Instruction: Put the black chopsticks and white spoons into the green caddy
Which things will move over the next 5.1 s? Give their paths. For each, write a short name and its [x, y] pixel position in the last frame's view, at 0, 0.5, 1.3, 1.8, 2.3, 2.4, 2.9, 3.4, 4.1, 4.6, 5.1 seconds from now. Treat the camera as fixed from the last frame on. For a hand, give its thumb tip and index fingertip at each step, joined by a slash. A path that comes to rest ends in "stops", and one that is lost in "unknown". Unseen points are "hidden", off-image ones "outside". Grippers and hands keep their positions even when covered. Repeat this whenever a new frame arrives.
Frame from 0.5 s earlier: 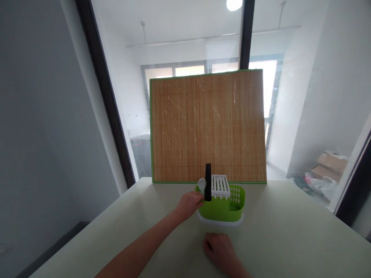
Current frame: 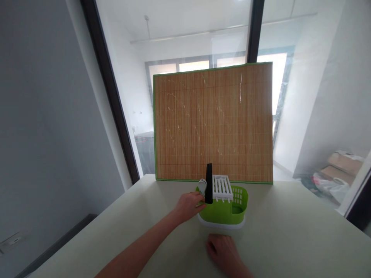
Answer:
bunch of white spoons: [202, 187] [204, 185] [203, 189] [187, 174] [114, 259] [115, 261] [122, 257] [116, 246] stops
bundle of black chopsticks: [209, 185] [209, 185] [209, 185] [209, 185] [209, 185] [209, 185] [209, 185] [209, 185] [206, 187] [191, 168] [124, 205]
left hand: [204, 205]/[203, 203] [209, 186]/[204, 180] [211, 192]/[208, 188] [193, 166]/[189, 164] [145, 225]/[143, 219] [145, 227]/[143, 222] [145, 226]/[143, 218] [194, 177]/[192, 172] [209, 179]/[209, 184] [191, 158]/[195, 166] [137, 197]/[133, 207]

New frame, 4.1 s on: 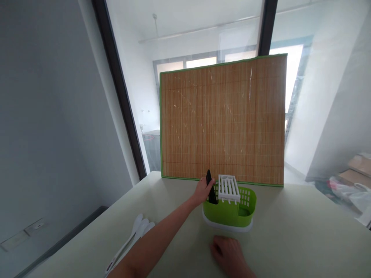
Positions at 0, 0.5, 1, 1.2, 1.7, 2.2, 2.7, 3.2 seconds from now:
green utensil caddy: [228, 208] [228, 208] [228, 208] [228, 208] [228, 208] [228, 208] [228, 207] [199, 198]
bundle of black chopsticks: [211, 188] [196, 167] [130, 201] [118, 224] [105, 243] [106, 248] [96, 254] [96, 254]
left hand: [214, 179]/[214, 184] [196, 157]/[200, 165] [143, 193]/[138, 202] [129, 215]/[126, 225] [126, 222]/[123, 227] [127, 213]/[125, 212] [217, 213]/[216, 204] [185, 191]/[184, 190]

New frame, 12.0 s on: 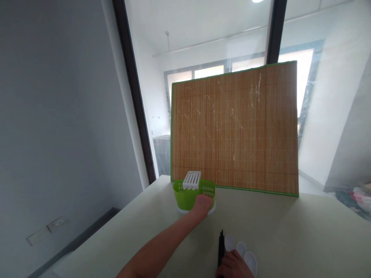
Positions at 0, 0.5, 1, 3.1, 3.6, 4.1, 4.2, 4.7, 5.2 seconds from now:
green utensil caddy: [193, 196] [213, 202] [237, 209] stops
pair of black chopsticks: hidden hidden hidden hidden hidden [197, 255] [195, 250] [205, 238] [218, 237]
right hand: [213, 275]/[218, 275] [212, 276]/[215, 276] [217, 261]/[208, 257] [223, 276]/[217, 266] outside/[217, 272] [222, 276]/[219, 273] [222, 276]/[219, 273] outside/[213, 250] outside/[214, 275]

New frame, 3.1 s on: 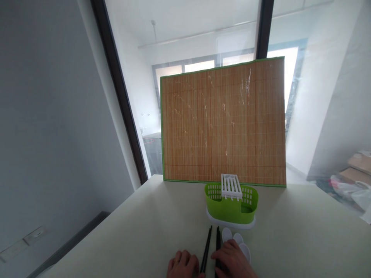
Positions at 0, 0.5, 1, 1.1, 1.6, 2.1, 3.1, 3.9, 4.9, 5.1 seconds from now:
pair of black chopsticks: hidden hidden [192, 254] [190, 249] [200, 236] [213, 234] [204, 246] [219, 182] stops
right hand: [219, 270]/[212, 261] [217, 272]/[213, 267] [218, 271]/[215, 268] [218, 271]/[215, 268] outside/[208, 247] [211, 275]/[210, 271] outside/[212, 272] [210, 266]/[211, 261] [214, 259]/[214, 261] [221, 252]/[216, 252]

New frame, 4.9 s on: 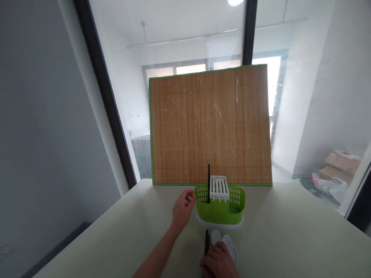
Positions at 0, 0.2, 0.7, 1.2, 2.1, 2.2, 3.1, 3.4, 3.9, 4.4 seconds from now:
pair of black chopsticks: hidden hidden [193, 252] [190, 246] [184, 233] [183, 226] [181, 193] [198, 172] [207, 184] [207, 184]
left hand: [194, 198]/[194, 195] [198, 249]/[198, 246] [189, 272]/[193, 259] unknown
right hand: [202, 265]/[202, 267] [209, 257]/[204, 257] [210, 255]/[205, 257] [210, 257]/[204, 259] [204, 266]/[200, 256] [205, 267]/[200, 256] [207, 265]/[200, 260] [208, 262]/[202, 258] [207, 263]/[201, 260] [207, 263]/[202, 264]

